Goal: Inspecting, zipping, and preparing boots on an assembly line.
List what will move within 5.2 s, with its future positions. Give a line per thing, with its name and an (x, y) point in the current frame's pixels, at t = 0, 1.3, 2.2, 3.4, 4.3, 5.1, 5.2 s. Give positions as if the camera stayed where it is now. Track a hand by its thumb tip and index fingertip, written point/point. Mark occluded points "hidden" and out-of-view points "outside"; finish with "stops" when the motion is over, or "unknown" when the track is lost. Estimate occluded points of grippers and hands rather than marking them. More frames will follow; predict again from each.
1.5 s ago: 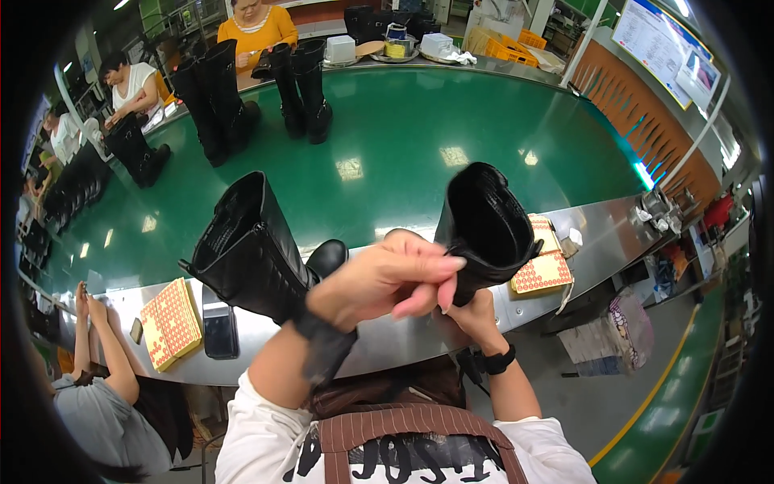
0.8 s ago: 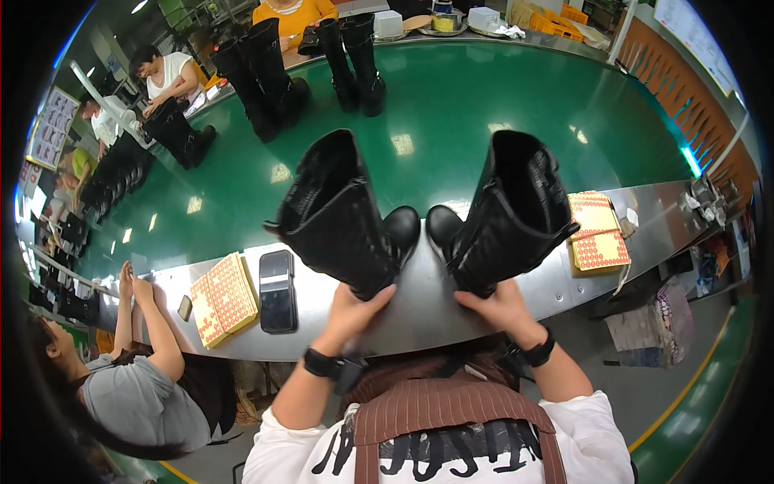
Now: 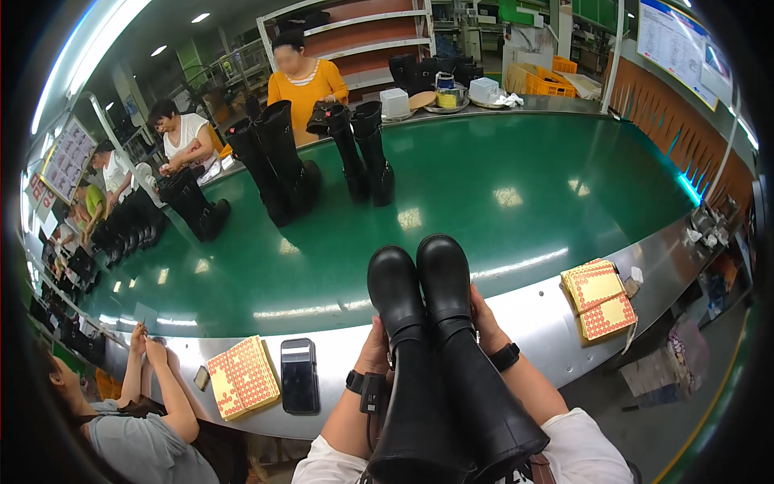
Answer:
tall black buckled boot: (408, 369) (383, 226) (519, 282) (438, 138) stops
tall black buckled boot: (469, 363) (443, 218) (530, 338) (403, 142) stops
left hand: (374, 312)/(403, 308) (364, 295)/(389, 280) (424, 324)/(454, 315) (397, 318)/(410, 316) (420, 314)/(428, 298) (409, 319)/(422, 310) (403, 319)/(415, 312)
right hand: (471, 283)/(447, 280) (483, 278)/(462, 274) (505, 371)/(472, 315) (432, 224)/(441, 211) (409, 325)/(397, 306) (405, 330)/(391, 333) (402, 332)/(387, 333)

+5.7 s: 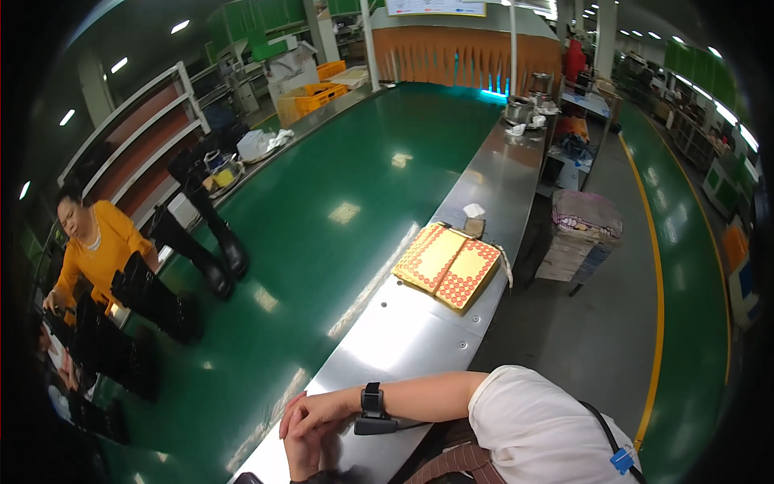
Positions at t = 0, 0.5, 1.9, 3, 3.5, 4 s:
left hand: (296, 407)/(303, 392) (307, 397)/(318, 383) (313, 390)/(323, 375) (309, 391)/(314, 385) stops
right hand: (298, 437)/(289, 440) (305, 424)/(299, 422) (311, 415)/(302, 411) stops

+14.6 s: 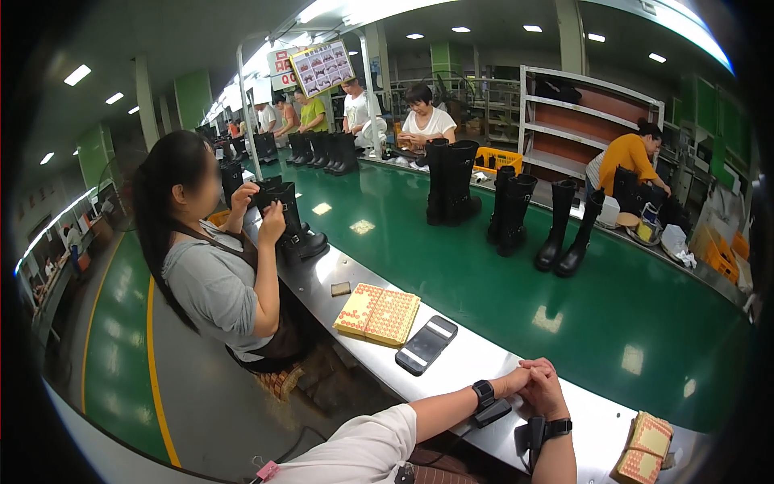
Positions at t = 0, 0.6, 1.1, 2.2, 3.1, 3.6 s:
right hand: (532, 369)/(528, 365) (535, 370)/(529, 368) (547, 364)/(538, 363) (525, 360)/(516, 356) (530, 369)/(523, 365) (530, 371)/(523, 366)

